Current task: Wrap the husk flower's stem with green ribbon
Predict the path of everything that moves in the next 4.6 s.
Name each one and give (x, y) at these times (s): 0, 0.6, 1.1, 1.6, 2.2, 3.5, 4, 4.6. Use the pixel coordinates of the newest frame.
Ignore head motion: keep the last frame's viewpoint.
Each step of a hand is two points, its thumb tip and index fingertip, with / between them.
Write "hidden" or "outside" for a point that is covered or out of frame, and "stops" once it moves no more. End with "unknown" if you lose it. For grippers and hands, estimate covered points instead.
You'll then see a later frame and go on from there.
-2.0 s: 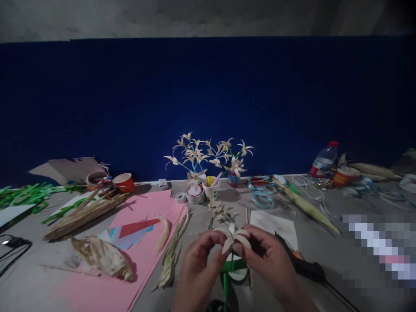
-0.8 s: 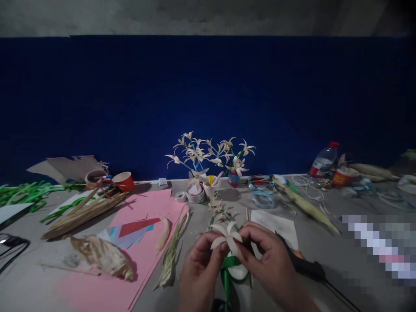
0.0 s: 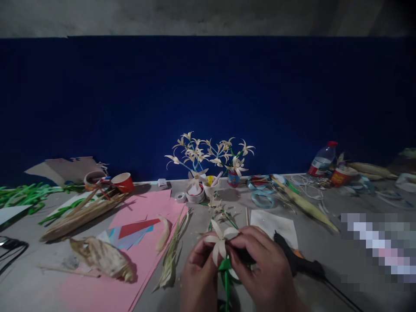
green satin ribbon: (226, 270) (228, 274) (230, 273) (229, 273) (231, 275) (231, 285) (233, 295) (229, 283)
right hand: (232, 244)/(231, 253) (230, 248)/(231, 256) (229, 250)/(235, 259) (233, 254)/(236, 263) (228, 257)/(232, 262) (233, 255)/(233, 264) (229, 261)/(235, 265) (233, 258)/(236, 266)

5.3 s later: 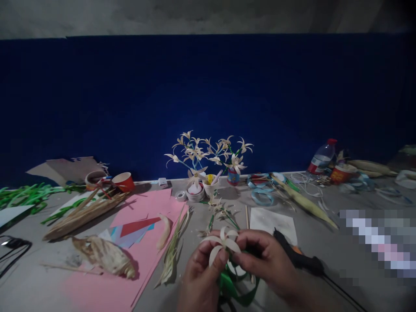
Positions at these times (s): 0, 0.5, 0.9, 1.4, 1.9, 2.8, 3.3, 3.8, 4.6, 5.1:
green satin ribbon: (231, 285) (229, 279) (232, 286) (231, 274) (231, 285) (232, 284) stops
right hand: (231, 258)/(241, 265) (233, 254)/(235, 261) (232, 256)/(238, 259) (229, 254)/(236, 262) (227, 261)/(234, 260) (230, 259)/(234, 265) (230, 257)/(234, 256) (229, 259)/(227, 263) (232, 259)/(234, 267) (230, 259)/(239, 269)

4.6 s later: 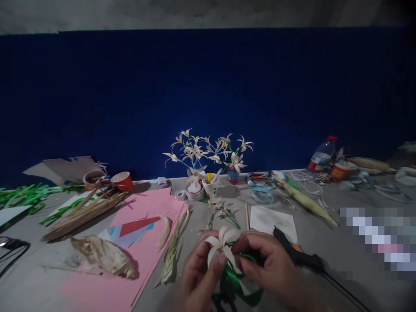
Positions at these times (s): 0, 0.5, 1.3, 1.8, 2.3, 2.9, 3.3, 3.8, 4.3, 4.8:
cream corn husk flower: (222, 245) (222, 242) (226, 244) (226, 243) (224, 240) (223, 239) (222, 236) (222, 238) (219, 238) (223, 239)
green satin ribbon: (233, 281) (232, 281) (235, 280) (236, 280) (233, 271) (233, 277) (232, 275) (233, 276) (230, 273) (232, 276)
left hand: (225, 254)/(223, 244) (226, 250)/(222, 235) (232, 248)/(228, 246) (232, 248)/(231, 250) (232, 248)/(224, 244) (228, 247)/(225, 235) (227, 245)/(223, 238) (225, 245)/(223, 239) (228, 249)/(223, 241) (227, 249)/(223, 250)
right hand: (232, 258)/(234, 266) (230, 259)/(239, 268) (234, 259)/(241, 267) (235, 259)/(242, 262) (236, 252)/(240, 261) (231, 256)/(232, 257) (236, 250)/(237, 255) (229, 254)/(233, 257) (235, 257)/(236, 259) (232, 259)/(240, 265)

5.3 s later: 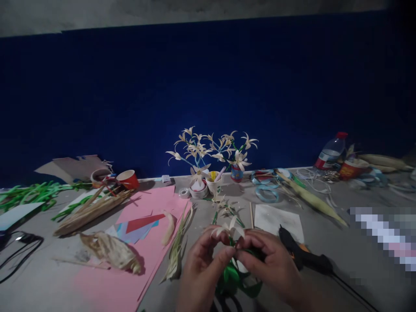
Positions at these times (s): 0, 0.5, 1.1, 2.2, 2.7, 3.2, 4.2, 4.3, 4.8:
cream corn husk flower: (229, 235) (230, 236) (231, 237) (223, 238) (220, 239) (221, 239) (222, 239) (222, 239) (224, 236)
left hand: (232, 244)/(227, 244) (234, 247)/(229, 252) (236, 250)/(230, 252) (227, 249)/(226, 251) (224, 249)/(222, 242) (228, 251)/(227, 248) (225, 248)/(222, 243) (226, 247)/(223, 250) (227, 245)/(222, 236)
right hand: (235, 251)/(242, 259) (237, 256)/(243, 255) (236, 262)/(244, 257) (230, 260)/(235, 259) (231, 257)/(240, 258) (233, 255)/(240, 258) (232, 253)/(240, 261) (230, 255)/(240, 260) (233, 248)/(238, 257)

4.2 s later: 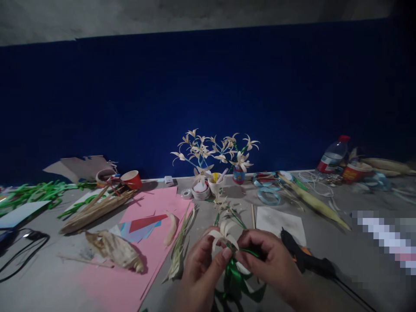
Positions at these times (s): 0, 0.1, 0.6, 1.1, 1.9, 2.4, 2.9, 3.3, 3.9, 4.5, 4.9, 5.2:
left hand: (227, 247)/(225, 243) (228, 247)/(226, 250) (229, 245)/(225, 236) (229, 246)/(224, 243) (231, 248)/(226, 246) (230, 250)/(229, 248) (233, 252)/(228, 246) (235, 260)/(231, 259) (238, 260)/(237, 261) (231, 249)/(227, 255) (228, 253)/(227, 246) (228, 251)/(228, 247)
right hand: (234, 253)/(242, 261) (233, 255)/(242, 260) (235, 248)/(241, 257) (234, 255)/(238, 257) (240, 253)/(243, 260) (234, 259)/(236, 260) (235, 255)/(241, 263) (241, 264)/(246, 271) (240, 270)/(243, 267) (238, 259)/(238, 265) (232, 267)/(238, 262) (233, 267)/(243, 264)

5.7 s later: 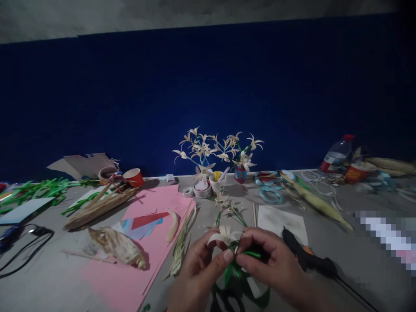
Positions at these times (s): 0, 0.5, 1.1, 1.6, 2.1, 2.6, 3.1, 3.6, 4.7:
cream corn husk flower: (226, 239) (225, 238) (225, 237) (223, 237) (228, 237) (225, 237) (228, 230) (223, 236) (219, 237)
left hand: (230, 250)/(228, 248) (231, 247)/(231, 242) (231, 248)/(228, 248) (230, 249)/(228, 249) (234, 246)/(231, 246) (235, 249)/(231, 248) (235, 244)/(232, 238) (231, 245)/(230, 252) (229, 245)/(228, 239)
right hand: (237, 255)/(241, 257) (233, 257)/(237, 261) (238, 256)/(240, 261) (236, 261)/(242, 267) (239, 253)/(242, 260) (235, 256)/(240, 259) (238, 251)/(243, 254) (247, 258)/(247, 269) (252, 272)/(244, 269)

